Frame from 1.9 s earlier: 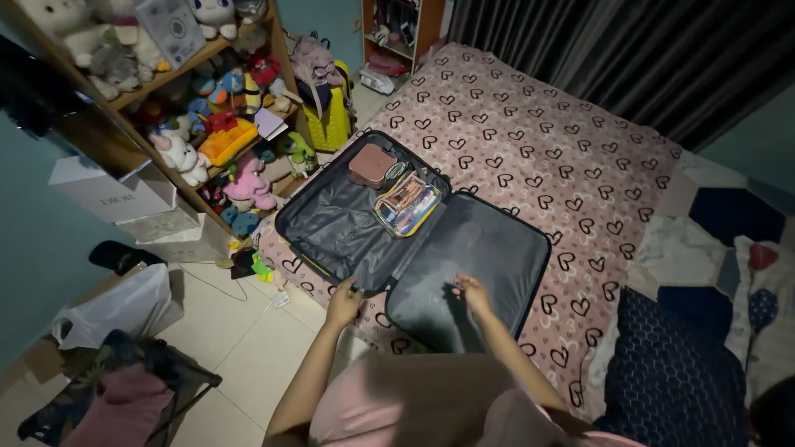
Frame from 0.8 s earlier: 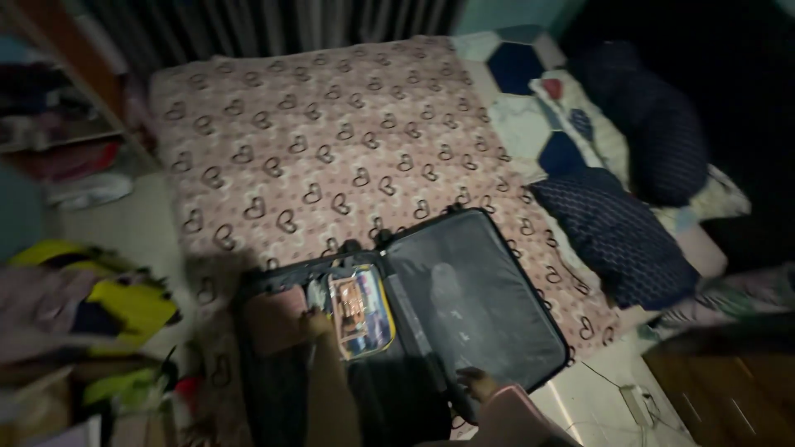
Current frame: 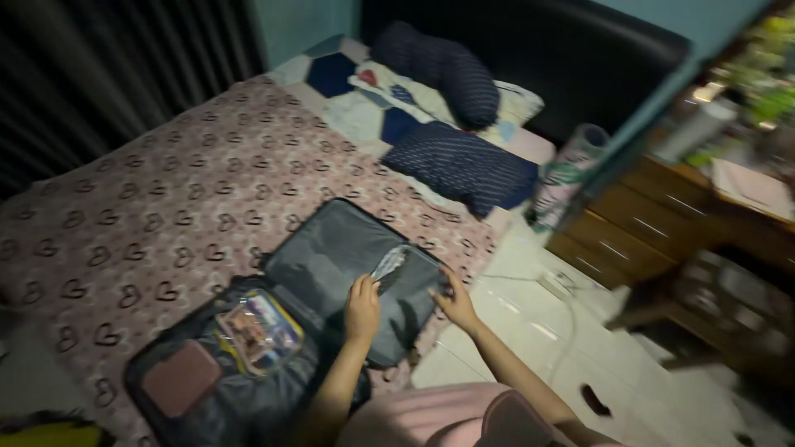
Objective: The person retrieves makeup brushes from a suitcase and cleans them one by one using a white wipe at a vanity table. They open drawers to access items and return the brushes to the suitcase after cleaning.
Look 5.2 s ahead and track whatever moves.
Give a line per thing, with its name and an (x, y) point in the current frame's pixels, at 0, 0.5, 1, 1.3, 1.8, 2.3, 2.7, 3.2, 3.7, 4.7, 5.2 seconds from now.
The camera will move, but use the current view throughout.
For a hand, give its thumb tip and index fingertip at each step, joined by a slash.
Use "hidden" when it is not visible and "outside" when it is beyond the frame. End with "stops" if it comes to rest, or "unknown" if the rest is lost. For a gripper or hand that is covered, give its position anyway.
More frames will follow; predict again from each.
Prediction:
black polka-dot pouch: (390, 263) (578, 314) (640, 322) (657, 278) (670, 239) (712, 224) (745, 213) (776, 229) (779, 237) (790, 239) (759, 236)
wooden drawer with metal handle: (681, 199) (681, 199) (681, 199) (681, 199) (681, 199) (681, 199) (681, 199) (681, 199) (684, 179) (702, 174) (732, 176)
left hand: (375, 284)/(371, 279) (618, 322)/(622, 306) (713, 343)/(701, 302) (703, 269)/(714, 252) (754, 217)/(743, 214) (794, 199)/outside outside outside (774, 164)/(763, 158) (723, 198)/(712, 198) (726, 220)/(708, 216)
right hand: (430, 292)/(440, 264) (646, 353)/(653, 350) (725, 353)/(734, 375) (743, 284)/(745, 309) (749, 227)/(751, 240) outside outside outside outside outside outside

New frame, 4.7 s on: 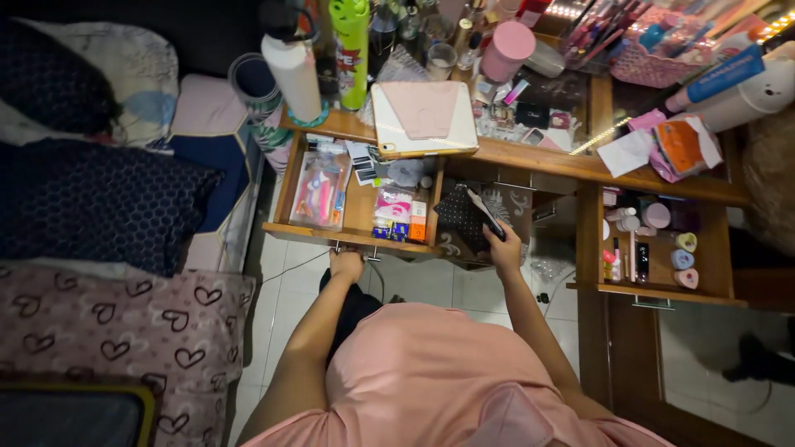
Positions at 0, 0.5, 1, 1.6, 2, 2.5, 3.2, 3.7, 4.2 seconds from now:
black polka-dot pouch: (467, 215) (446, 222) (399, 234) (349, 243) (349, 250) (356, 251) (352, 258) (344, 276) (348, 278)
wooden drawer with metal handle: (356, 202) (361, 224) (356, 239) stops
pink and white packet: (394, 206) (394, 206) (394, 206) (394, 206) (375, 227) (374, 196) (328, 244) (317, 268) (309, 276)
left hand: (365, 257)/(362, 253) (376, 285)/(366, 279) (390, 234)/(381, 220) (344, 249)/(332, 235) (340, 260)/(330, 238) (336, 259)/(345, 251) (338, 266)/(346, 263) (338, 287)/(343, 283) (335, 291)/(340, 288)
right hand: (485, 227)/(486, 221) (464, 231)/(466, 223) (418, 232)/(419, 221) (403, 257)/(407, 232) (402, 262)/(410, 235) (405, 234)/(408, 222) (375, 262)/(372, 255) (365, 280)/(361, 276) (369, 275)/(367, 270)

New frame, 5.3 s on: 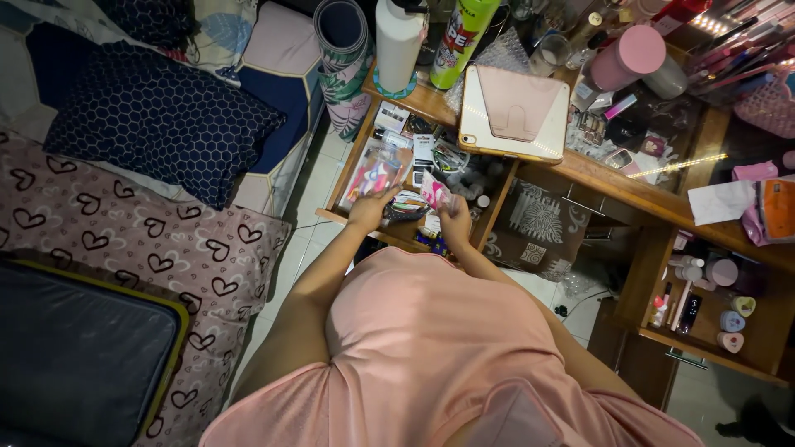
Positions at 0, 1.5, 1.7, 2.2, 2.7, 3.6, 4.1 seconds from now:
black polka-dot pouch: (405, 206) (393, 208) (399, 211) (415, 209) (431, 210) (443, 226) (448, 231)
small blue box: (431, 241) (431, 241) (431, 241) (431, 241) (441, 239) (451, 249) hidden
left hand: (380, 212)/(397, 190) (381, 219)/(386, 216) (386, 217)/(391, 213) (404, 196)/(409, 192) (412, 198)/(418, 192) (435, 211)/(444, 191) (441, 224)/(439, 195)
right hand: (441, 203)/(447, 198) (407, 207)/(407, 206) (406, 206)/(403, 207) (464, 226)/(468, 214) (448, 243)/(445, 225) (458, 261)/(442, 249) (455, 261)/(445, 256)

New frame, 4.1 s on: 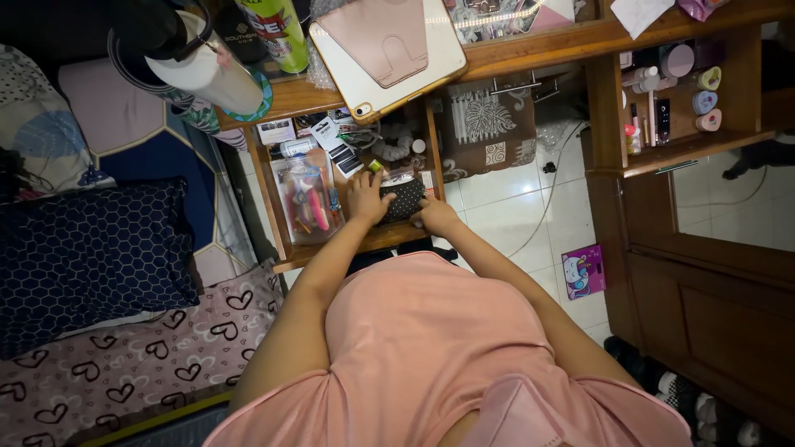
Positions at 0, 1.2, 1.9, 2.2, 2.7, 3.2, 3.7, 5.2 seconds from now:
black polka-dot pouch: (402, 200) (394, 192) (399, 187) (399, 190) (400, 185) (382, 213) stops
left hand: (393, 196)/(378, 170) (404, 221)/(410, 211) (402, 217)/(408, 208) (396, 213)/(407, 195) (391, 205)/(399, 180) (373, 228)/(367, 217) (371, 231)/(364, 224) (345, 251)/(340, 237)
right hand: (422, 224)/(412, 224) (427, 215)/(423, 212) (413, 229)/(413, 217) (414, 217)/(411, 213) (418, 213)/(416, 209) (425, 216)/(426, 208) (447, 208)/(440, 202) (388, 239)/(391, 233)

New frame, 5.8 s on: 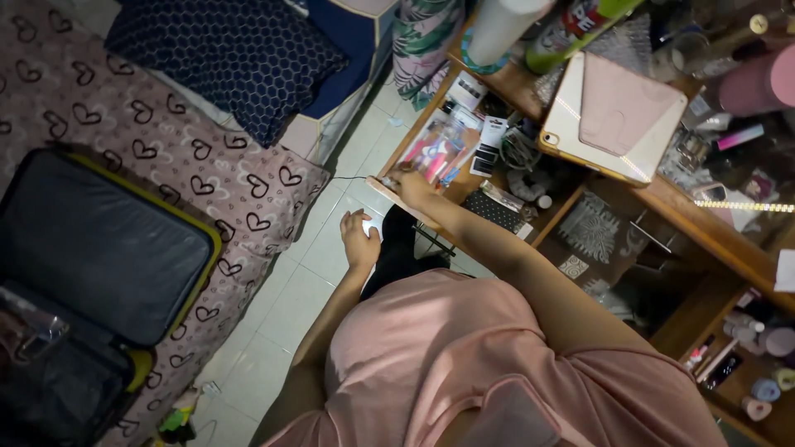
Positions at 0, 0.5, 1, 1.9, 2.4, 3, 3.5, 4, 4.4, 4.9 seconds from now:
black polka-dot pouch: (494, 210) (494, 210) (494, 210) (494, 210) (484, 206) (481, 211) (482, 206) (482, 206) (482, 206) (477, 189)
small yellow-green bottle with white cap: hidden hidden hidden hidden hidden (518, 137) (518, 141) (538, 135) (538, 140) (551, 112)
left hand: (370, 229)/(367, 216) (380, 223)/(378, 215) (396, 179)/(385, 175) (412, 167)/(410, 160) (460, 215)/(462, 187) (461, 219)/(460, 192) (461, 214)/(462, 193) (460, 211)/(463, 202) (462, 213)/(459, 208) (443, 213)/(444, 195)
right hand: (393, 185)/(387, 174) (403, 193)/(396, 179) (502, 175)/(506, 166) (506, 169)/(507, 164) (490, 177)/(488, 172) (487, 164)/(492, 161) (467, 171)/(476, 160) (489, 148)/(485, 148) (487, 166)/(491, 154) (490, 175)/(497, 163)

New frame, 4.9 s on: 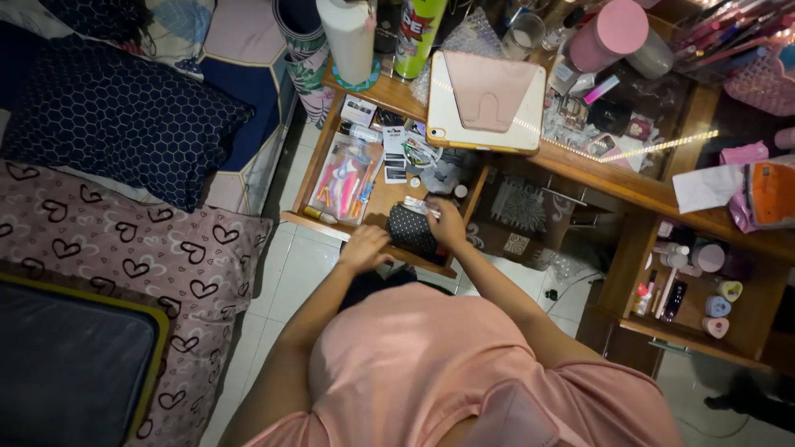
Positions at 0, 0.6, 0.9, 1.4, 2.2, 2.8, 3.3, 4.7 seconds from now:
black polka-dot pouch: (412, 230) (406, 200) (406, 200) (406, 200) (406, 200) hidden hidden hidden
wooden drawer with metal handle: (389, 190) (389, 190) (389, 190) (366, 162) (378, 176) (378, 176) hidden hidden
left hand: (390, 258)/(388, 240) (327, 212)/(336, 204) (330, 203)/(336, 195) (332, 189)/(332, 178) (316, 200)/(310, 186) (306, 396)/(294, 395) outside outside
right hand: (427, 211)/(431, 199) (418, 254)/(418, 240) (421, 239)/(422, 226) (428, 221)/(424, 206) (393, 224)/(390, 205) (326, 290)/(316, 294) outside outside

